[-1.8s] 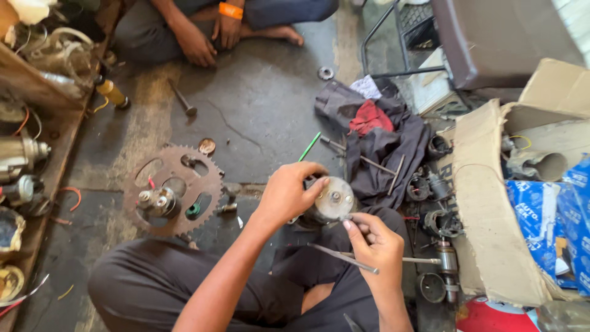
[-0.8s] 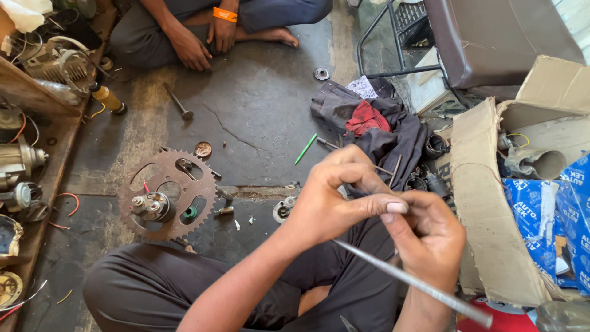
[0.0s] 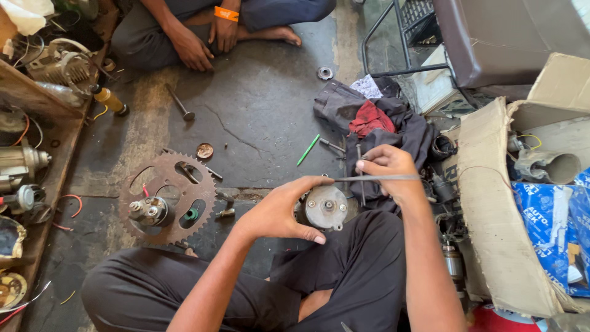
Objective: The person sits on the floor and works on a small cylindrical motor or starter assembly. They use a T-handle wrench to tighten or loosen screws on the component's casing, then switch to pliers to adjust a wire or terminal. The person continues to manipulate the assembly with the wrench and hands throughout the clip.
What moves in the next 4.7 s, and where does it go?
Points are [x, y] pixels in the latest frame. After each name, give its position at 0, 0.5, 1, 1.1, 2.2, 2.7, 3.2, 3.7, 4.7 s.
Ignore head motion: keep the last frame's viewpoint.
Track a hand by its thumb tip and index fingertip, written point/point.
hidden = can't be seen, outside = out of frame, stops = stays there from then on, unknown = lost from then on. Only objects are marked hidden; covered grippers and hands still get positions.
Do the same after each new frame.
long T-handle wrench: [376, 178] [429, 132] [478, 225] [465, 228] [394, 261] [394, 260] [400, 262] [399, 264] [388, 272]
left hand: [323, 244]/[329, 181] [334, 236]/[318, 184] [331, 243]/[321, 180] [334, 237]/[326, 179] [317, 241]/[341, 181] [339, 235]/[312, 184] [337, 233]/[309, 193] stops
right hand: [358, 163]/[363, 160] [448, 142]/[431, 121] outside/[533, 229] outside/[540, 212] [400, 279]/[383, 263] [402, 278]/[386, 257] [399, 280]/[389, 256] [397, 283]/[387, 258] [382, 293]/[377, 267]

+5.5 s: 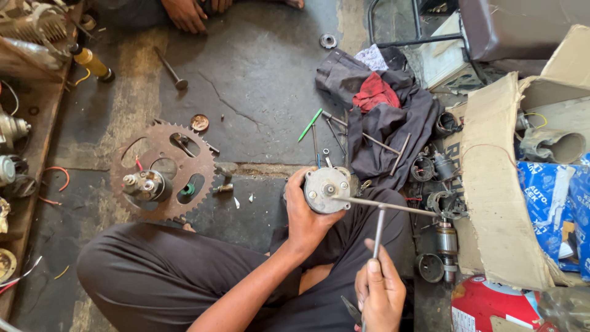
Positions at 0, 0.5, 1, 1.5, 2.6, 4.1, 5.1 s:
long T-handle wrench: [377, 244] [392, 253] [384, 252] [392, 249] [388, 241] [390, 241] [395, 240]
left hand: [342, 207]/[309, 170] [342, 205]/[309, 171] [342, 206]/[308, 171] [324, 204]/[312, 158] [329, 198]/[328, 184] stops
right hand: [373, 264]/[370, 241] [383, 265]/[380, 243] [376, 267]/[375, 243] [392, 261]/[379, 241] [384, 252]/[372, 232] [385, 249]/[375, 231] [387, 249]/[377, 231]

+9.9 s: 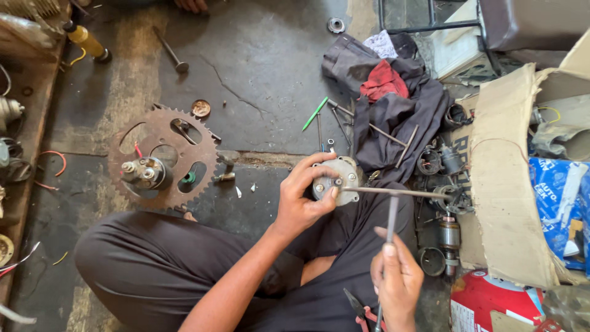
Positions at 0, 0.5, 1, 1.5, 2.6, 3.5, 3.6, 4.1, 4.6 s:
small cylindrical starter motor: [336, 182] [336, 182] [340, 181] [337, 182] [320, 196] [333, 186] [329, 187] [321, 192] [326, 192]
long T-handle wrench: [390, 234] [372, 234] [309, 298] [300, 293] stops
dark grey cloth: [390, 110] [390, 110] [390, 110] [390, 110] [390, 110] [390, 110] [390, 110] [392, 107] [400, 73]
left hand: [333, 191]/[332, 174] [335, 190]/[332, 173] [339, 189]/[337, 170] [331, 196]/[336, 172] [330, 219]/[316, 177] [344, 212]/[328, 168] [338, 212]/[325, 168] [333, 217]/[315, 173] [335, 217]/[319, 174]
right hand: [391, 248]/[380, 230] [376, 251]/[365, 238] [332, 318]/[330, 307] [376, 248]/[377, 237] [333, 134]/[336, 130] [341, 160]/[349, 152] [346, 157]/[356, 143] [418, 123]/[416, 114] [445, 68]/[449, 57]

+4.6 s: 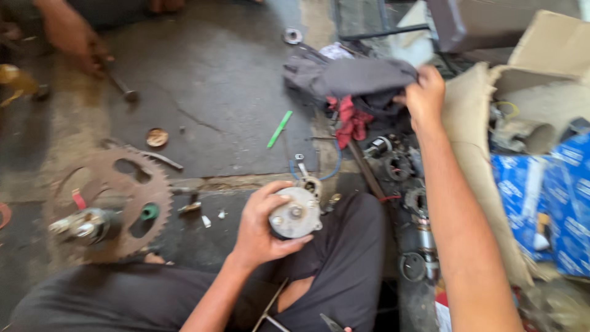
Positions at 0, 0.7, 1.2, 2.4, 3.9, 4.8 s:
small cylindrical starter motor: [295, 214] [312, 200] [313, 196] [338, 189] [341, 198] [331, 198]
red-handled pliers: [337, 326] [337, 326] outside [313, 220] [292, 218] [339, 214]
dark grey cloth: [360, 81] [235, 57] stops
left hand: [308, 237]/[285, 197] [313, 234]/[298, 186] [307, 236]/[303, 185] [337, 227]/[328, 185] [337, 238]/[329, 191] [320, 214]/[320, 190]
right hand: [404, 72]/[407, 60] [333, 175]/[338, 164] outside/[355, 323] [382, 209]/[360, 188] [349, 193]/[339, 191] [374, 208]/[362, 191]

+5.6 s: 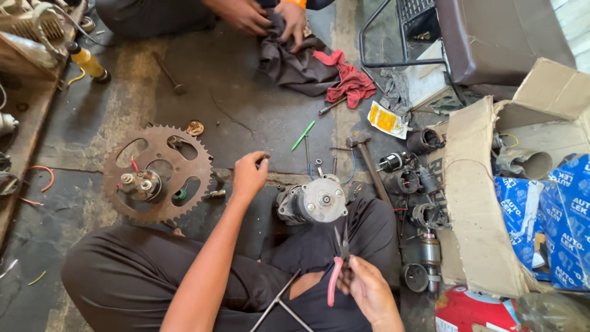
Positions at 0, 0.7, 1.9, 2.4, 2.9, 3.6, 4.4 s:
small cylindrical starter motor: [321, 201] [321, 201] [335, 202] [337, 199] [336, 201] [341, 206] [337, 210]
long T-handle wrench: [289, 311] [289, 311] [294, 302] [271, 304] [394, 266] [465, 204] [420, 172]
red-handled pliers: [341, 263] [323, 257] [255, 216] stops
left hand: [269, 154]/[270, 148] [301, 211]/[308, 194] [337, 230]/[324, 175] [346, 232]/[321, 167] [348, 224]/[333, 176] [356, 222]/[350, 192] [347, 226]/[345, 186]
right hand: [356, 259]/[339, 262] [314, 274]/[313, 265] [312, 316]/[302, 279] [284, 313]/[273, 284] [436, 288]/[423, 273] outside/[556, 183] [579, 162]/[501, 144]

